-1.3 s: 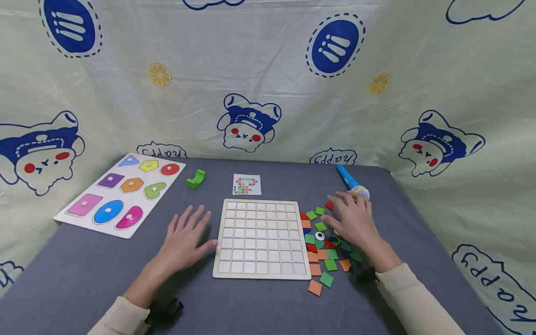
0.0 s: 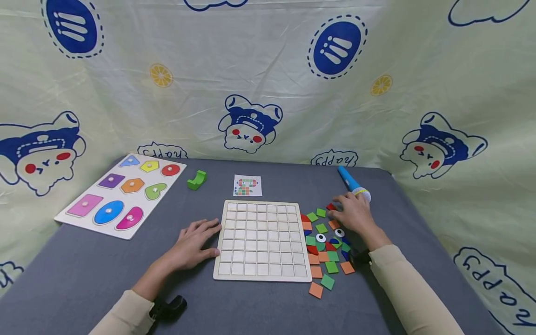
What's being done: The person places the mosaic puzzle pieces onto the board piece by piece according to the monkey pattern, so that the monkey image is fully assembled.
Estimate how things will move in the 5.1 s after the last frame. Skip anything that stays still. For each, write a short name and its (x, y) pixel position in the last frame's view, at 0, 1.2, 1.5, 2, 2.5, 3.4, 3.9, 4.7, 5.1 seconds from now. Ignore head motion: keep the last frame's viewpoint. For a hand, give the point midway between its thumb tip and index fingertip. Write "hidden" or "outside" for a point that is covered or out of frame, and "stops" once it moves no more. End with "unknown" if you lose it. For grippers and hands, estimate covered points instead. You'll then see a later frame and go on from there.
red quarter-circle tile: (331, 207) (329, 205) (329, 203) (328, 201) (327, 201) (276, 206) (247, 212) (242, 215) (242, 215)
right hand: (338, 206) (340, 212) (341, 210) (340, 204) (339, 202) (288, 205) (261, 211) (254, 215) (254, 214)

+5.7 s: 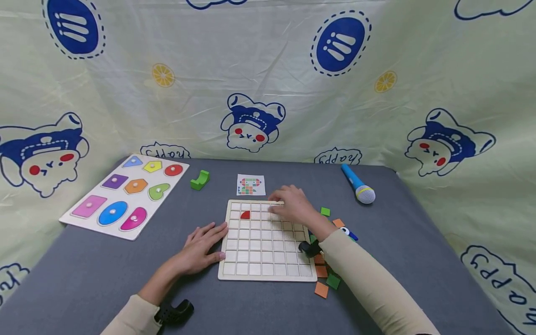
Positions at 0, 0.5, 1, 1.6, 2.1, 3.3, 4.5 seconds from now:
light green square tile: (325, 211) (325, 211) (325, 211) (325, 211) (313, 208) (256, 213) (256, 215)
right hand: (278, 205) (323, 204) (335, 211) (336, 212) (323, 208) (268, 214) (287, 210)

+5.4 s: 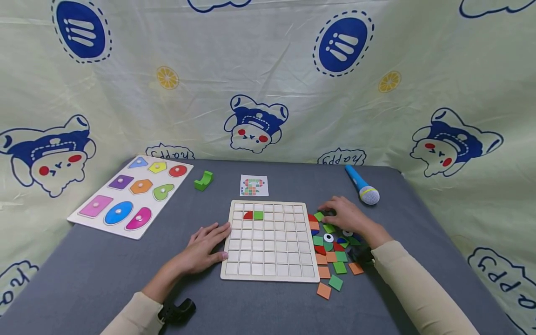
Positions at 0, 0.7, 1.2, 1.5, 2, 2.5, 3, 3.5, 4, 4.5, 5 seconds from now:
light green square tile: (319, 216) (319, 216) (303, 213) (287, 213) (273, 215) (269, 216) stops
right hand: (329, 214) (330, 215) (315, 212) (299, 213) (284, 215) (281, 216) (280, 216) (296, 211) (327, 217) (339, 225) (339, 227)

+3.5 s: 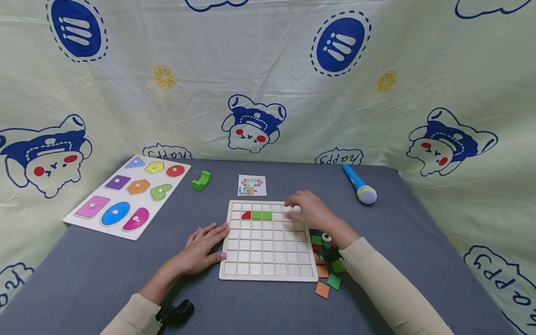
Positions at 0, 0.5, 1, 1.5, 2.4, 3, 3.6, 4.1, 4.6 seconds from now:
light green square tile: (328, 227) (328, 227) (328, 227) (327, 228) (296, 217) (278, 216) stops
right hand: (294, 211) (325, 217) (337, 225) (337, 227) (307, 217) (288, 216) (291, 212) (313, 210) (324, 210)

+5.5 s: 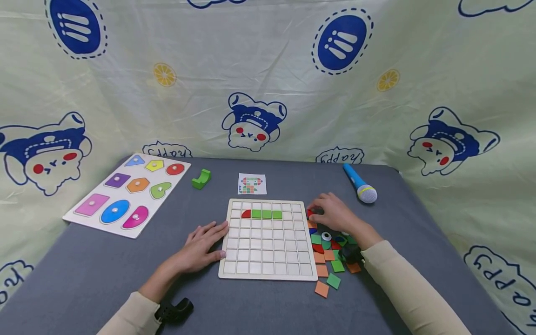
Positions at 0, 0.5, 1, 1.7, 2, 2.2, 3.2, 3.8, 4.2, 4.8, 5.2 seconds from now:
red quarter-circle tile: (310, 213) (289, 213) stops
blue semicircle tile: (339, 239) (339, 239) (339, 239) (339, 239) (339, 239) (339, 239) (339, 239) (338, 236) (338, 235) (290, 225) (252, 223)
right hand: (316, 214) (296, 214) (293, 215) (298, 211) (320, 211) (330, 216) (352, 244) (347, 237) (347, 236) (300, 227) (265, 224)

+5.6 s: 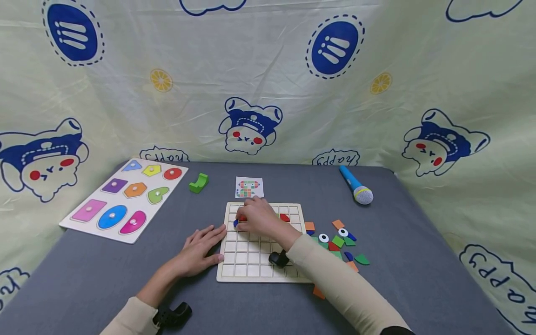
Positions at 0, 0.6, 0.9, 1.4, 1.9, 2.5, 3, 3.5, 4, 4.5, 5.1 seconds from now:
orange square tile: (309, 226) (309, 226) (309, 226) (309, 226) (309, 226) (310, 226) (310, 225) (297, 226) (263, 227) (247, 225) (243, 225)
right hand: (247, 224) (246, 225) (248, 223) (289, 220) (318, 221) (321, 226) (322, 225) (309, 224) (278, 226) (260, 224) (257, 224)

